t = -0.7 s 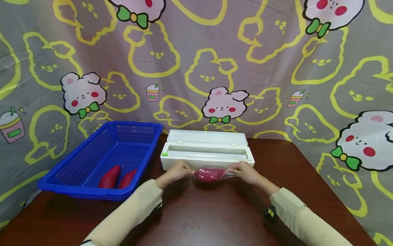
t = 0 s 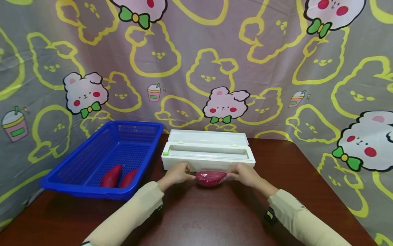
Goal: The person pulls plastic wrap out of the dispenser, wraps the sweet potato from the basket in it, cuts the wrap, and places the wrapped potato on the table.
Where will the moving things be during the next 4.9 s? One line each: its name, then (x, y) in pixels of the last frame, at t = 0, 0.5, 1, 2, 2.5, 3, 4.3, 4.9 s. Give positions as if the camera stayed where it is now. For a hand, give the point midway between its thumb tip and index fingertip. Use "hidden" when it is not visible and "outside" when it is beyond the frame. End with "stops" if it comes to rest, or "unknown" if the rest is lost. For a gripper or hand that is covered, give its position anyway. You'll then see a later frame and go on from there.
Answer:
purple sweet potato in plastic wrap: (211, 178) (204, 184) stops
left hand: (192, 177) (184, 160) (172, 152) (170, 153) stops
right hand: (227, 178) (227, 178) (226, 173) (198, 154) (173, 146) unknown

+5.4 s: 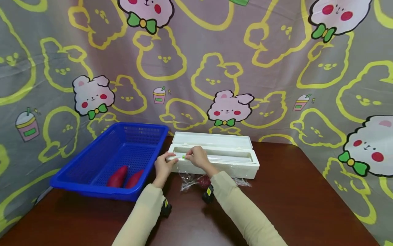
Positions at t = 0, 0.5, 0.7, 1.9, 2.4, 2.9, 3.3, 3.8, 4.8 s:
purple sweet potato in plastic wrap: (205, 182) (205, 182) (205, 182) (205, 182) (205, 182) (205, 182) (205, 182) (205, 182) (216, 193)
green cutter slider: (184, 156) (186, 158) (187, 158) (237, 161) (256, 161) stops
left hand: (176, 158) (177, 159) (178, 159) (178, 159) (177, 159) (184, 159) (183, 157) (177, 158) (209, 183)
right hand: (183, 157) (186, 159) (188, 160) (239, 163) (258, 163) (257, 164) (254, 170) (251, 179) (223, 177)

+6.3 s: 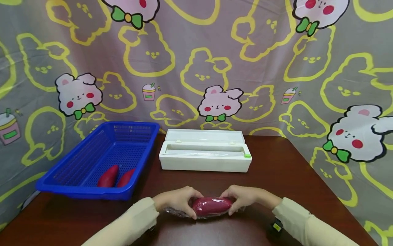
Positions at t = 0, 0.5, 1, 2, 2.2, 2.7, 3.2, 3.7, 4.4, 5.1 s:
purple sweet potato in plastic wrap: (212, 206) (213, 199) (213, 193) (211, 189) (211, 188) (211, 186) (211, 185) (211, 188) (232, 168) (265, 152)
left hand: (200, 210) (202, 200) (201, 188) (200, 187) (202, 187) (202, 183) (201, 183) (203, 183) (204, 184) (204, 188)
right hand: (222, 210) (225, 205) (225, 196) (223, 191) (222, 190) (218, 188) (216, 186) (218, 187) (241, 170) (273, 156)

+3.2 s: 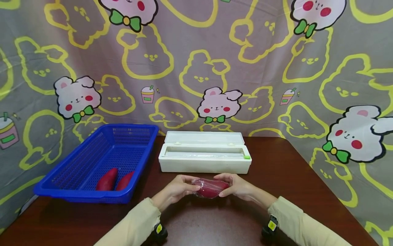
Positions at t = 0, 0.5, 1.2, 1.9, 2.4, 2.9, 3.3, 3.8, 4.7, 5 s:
purple sweet potato in plastic wrap: (211, 187) (211, 190) (232, 170) (264, 153) (269, 159) (271, 163) stops
left hand: (201, 185) (203, 186) (204, 187) (204, 191) (205, 192) (205, 194) (197, 184) (176, 154) stops
right hand: (216, 188) (218, 189) (241, 172) (272, 157) (277, 164) (277, 166) (274, 161) (242, 155) (234, 157) (234, 157)

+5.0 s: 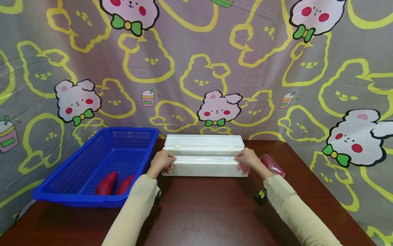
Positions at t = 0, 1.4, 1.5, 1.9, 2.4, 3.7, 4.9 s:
clear plastic wrap sheet: (205, 160) (204, 155) (204, 154) (203, 154) (204, 153) (205, 150) (205, 147)
left hand: (175, 160) (175, 153) (175, 153) (175, 152) (175, 149) (176, 144) (174, 138)
right hand: (234, 161) (233, 153) (233, 153) (233, 151) (234, 148) (236, 144) (236, 137)

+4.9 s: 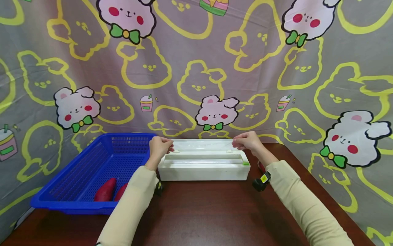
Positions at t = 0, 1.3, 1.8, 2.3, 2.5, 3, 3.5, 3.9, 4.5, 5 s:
clear plastic wrap sheet: (203, 150) (203, 148) (203, 146) (202, 145) (202, 144) (202, 142) (202, 141) (202, 139) (202, 137) (203, 135)
left hand: (172, 142) (171, 135) (170, 133) (169, 129) (168, 128) (167, 126) (167, 123) (168, 120) (168, 116) (168, 112)
right hand: (233, 140) (235, 135) (236, 133) (236, 130) (237, 129) (236, 126) (238, 123) (238, 120) (238, 115) (240, 111)

